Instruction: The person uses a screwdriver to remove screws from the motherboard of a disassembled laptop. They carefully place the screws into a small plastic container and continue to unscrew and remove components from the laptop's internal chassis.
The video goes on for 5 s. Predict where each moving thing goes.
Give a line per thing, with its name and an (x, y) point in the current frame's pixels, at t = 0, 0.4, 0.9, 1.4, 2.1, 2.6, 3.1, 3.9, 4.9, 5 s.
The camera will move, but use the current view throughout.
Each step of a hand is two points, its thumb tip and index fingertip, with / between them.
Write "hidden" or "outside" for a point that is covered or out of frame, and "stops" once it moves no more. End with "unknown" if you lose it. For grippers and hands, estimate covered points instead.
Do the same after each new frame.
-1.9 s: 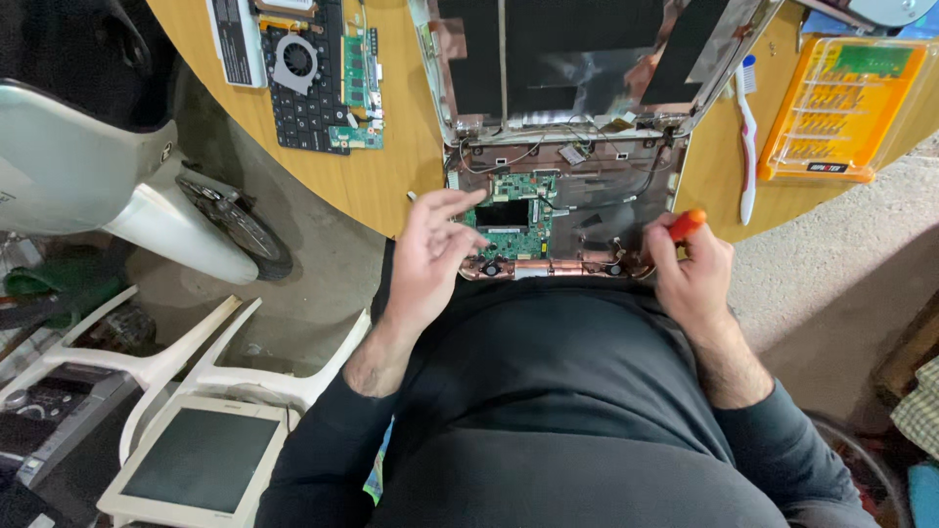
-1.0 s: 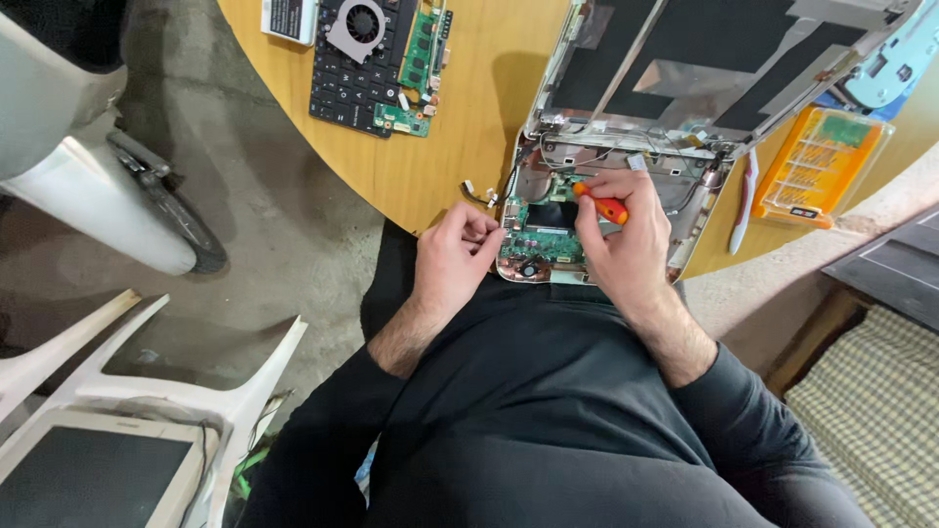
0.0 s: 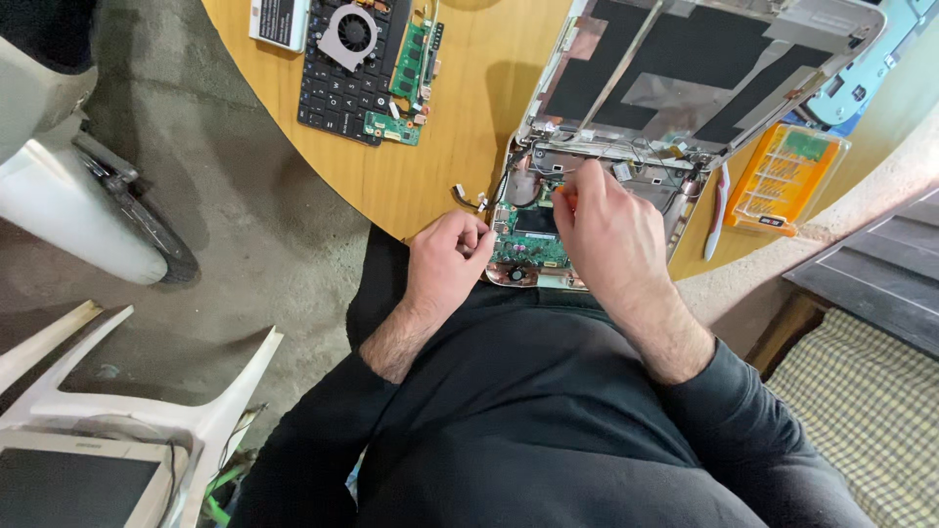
orange-handled screwdriver: (571, 199) (546, 193) (558, 185) (567, 198) (567, 190) (566, 194) (572, 189) (573, 191) stops
left hand: (490, 233)/(467, 249) (489, 234)/(467, 248) (533, 203)/(526, 172) (557, 183)/(563, 149) (565, 184)/(569, 149) (558, 187)/(563, 146) (570, 191)/(571, 155) (563, 185)/(569, 155) (561, 189)/(573, 154) (555, 187)/(572, 156)
right hand: (560, 198)/(577, 196) (554, 188)/(554, 187) (563, 185)/(558, 157) (543, 192)/(575, 176) stops

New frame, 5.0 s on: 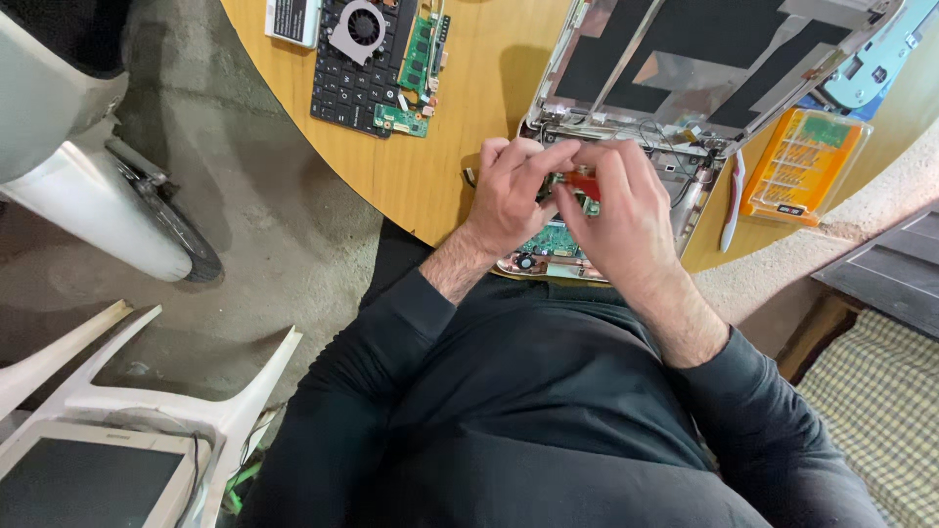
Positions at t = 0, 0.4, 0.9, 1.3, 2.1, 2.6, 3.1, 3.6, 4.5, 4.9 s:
orange-handled screwdriver: (581, 183) (609, 188) (623, 195) (619, 223) (613, 225) (615, 230) (608, 237) (574, 256) (621, 275) (607, 275)
small round clear plastic container: hidden hidden hidden outside outside (500, 43) stops
left hand: (562, 175)/(577, 141) (567, 182)/(564, 140) (558, 179)/(557, 148) (508, 134)/(486, 103) (511, 67)/(519, 57) (501, 46)/(501, 21) (497, 203)/(496, 193) (491, 226)/(490, 203) (493, 219)/(492, 212) (495, 219)/(495, 212)
right hand: (568, 177)/(577, 166) (586, 176)/(599, 163) (603, 179)/(618, 167) (599, 213)/(609, 207) (598, 216)/(604, 215) (600, 221)/(606, 218) (582, 232)/(587, 225) (553, 254)/(560, 250) (603, 267)/(615, 269) (591, 270)/(601, 269)

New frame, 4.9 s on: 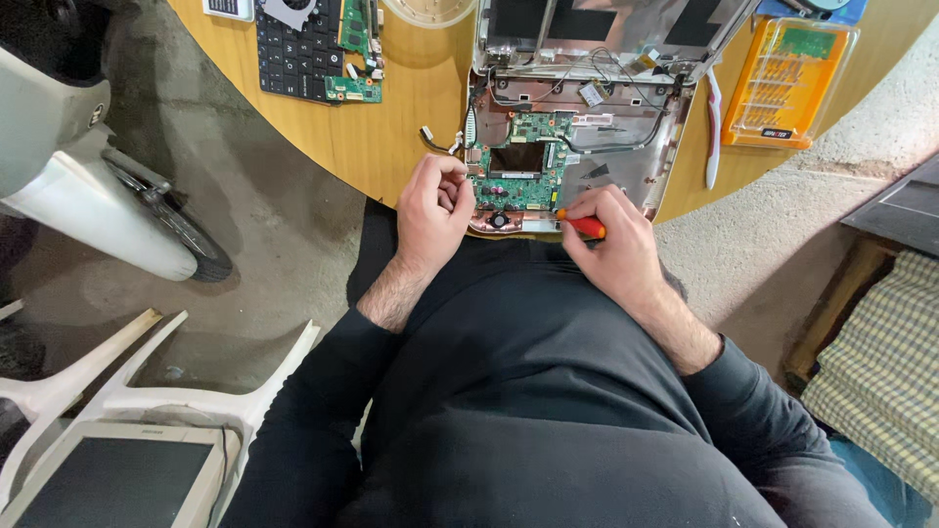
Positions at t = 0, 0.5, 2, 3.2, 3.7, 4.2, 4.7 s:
orange-handled screwdriver: (582, 224) (581, 225) (562, 227) (571, 226) stops
left hand: (463, 181)/(460, 173) (462, 179)/(459, 171) (461, 178)/(458, 168) (565, 224)/(586, 161) (564, 226)/(586, 169) (561, 221)/(586, 175) (565, 225)/(584, 180)

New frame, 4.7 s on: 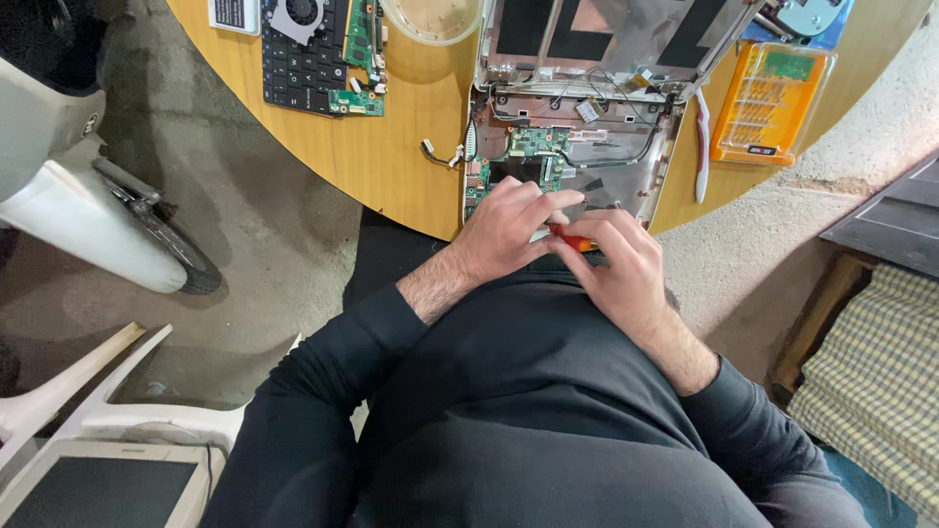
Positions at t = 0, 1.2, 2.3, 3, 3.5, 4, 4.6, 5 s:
orange-handled screwdriver: (574, 241) (569, 241) (588, 231) (586, 233) (586, 224) (547, 236) (538, 234) (507, 238)
left hand: (562, 238)/(581, 195) (564, 238)/(580, 194) (550, 219)/(562, 180) (470, 75)/(456, 60) (459, 109)/(449, 95) (459, 214)/(454, 190) stops
right hand: (554, 237)/(563, 231) (558, 236)/(564, 233) (581, 230)/(596, 220) (581, 232)/(595, 222) (576, 228)/(588, 214) (531, 233)/(535, 228) (522, 234)/(530, 230) (495, 237)/(502, 235)

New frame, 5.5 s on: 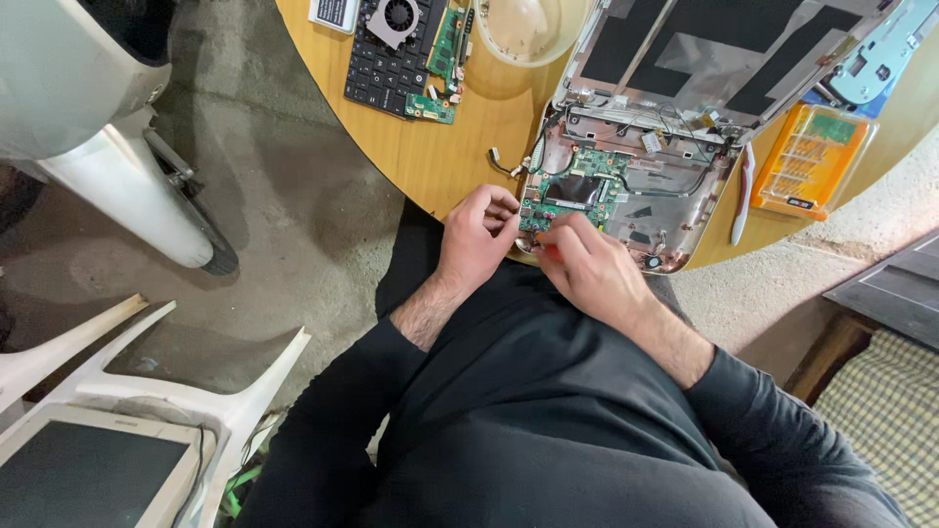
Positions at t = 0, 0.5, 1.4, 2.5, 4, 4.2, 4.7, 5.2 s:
orange-handled screwdriver: (549, 251) (546, 255) (551, 249) (552, 253) (555, 246) (552, 251) (549, 244) (579, 232)
left hand: (514, 217)/(511, 206) (513, 216)/(512, 205) (546, 247)/(559, 204) (557, 245)/(560, 207) (558, 242)/(553, 203) (555, 240)/(555, 204) (560, 250)/(549, 205) (537, 234)/(544, 197)
right hand: (537, 248)/(549, 243) (539, 248)/(540, 240) (545, 245)/(542, 238) (539, 250)/(542, 245) (548, 246)/(549, 233) (544, 248)/(538, 239) (544, 248)/(546, 227) (574, 235)/(592, 217)

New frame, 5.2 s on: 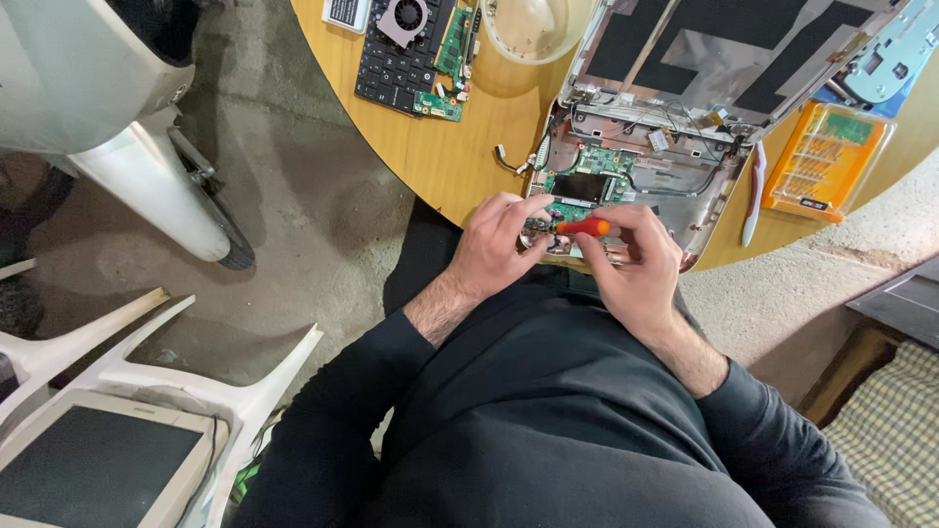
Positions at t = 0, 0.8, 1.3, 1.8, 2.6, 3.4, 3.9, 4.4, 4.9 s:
orange-handled screwdriver: (581, 227) (615, 227) (686, 254) (690, 265) (645, 221) (645, 222) (654, 246) (642, 243) (630, 246)
left hand: (542, 231)/(548, 194) (522, 49)/(515, 29) (523, 109)/(514, 100) (528, 193)/(523, 193) (521, 218)/(510, 193) (521, 214)/(512, 194) (516, 209)/(510, 195) (517, 211)/(511, 196) (539, 204)/(559, 185)
right hand: (576, 231)/(594, 213) (611, 230)/(632, 217) (692, 243)/(692, 231) (668, 256)/(695, 246) (604, 230)/(617, 210) (616, 228)/(618, 215) (626, 247)/(625, 226) (610, 246)/(620, 218) (602, 250)/(611, 218)

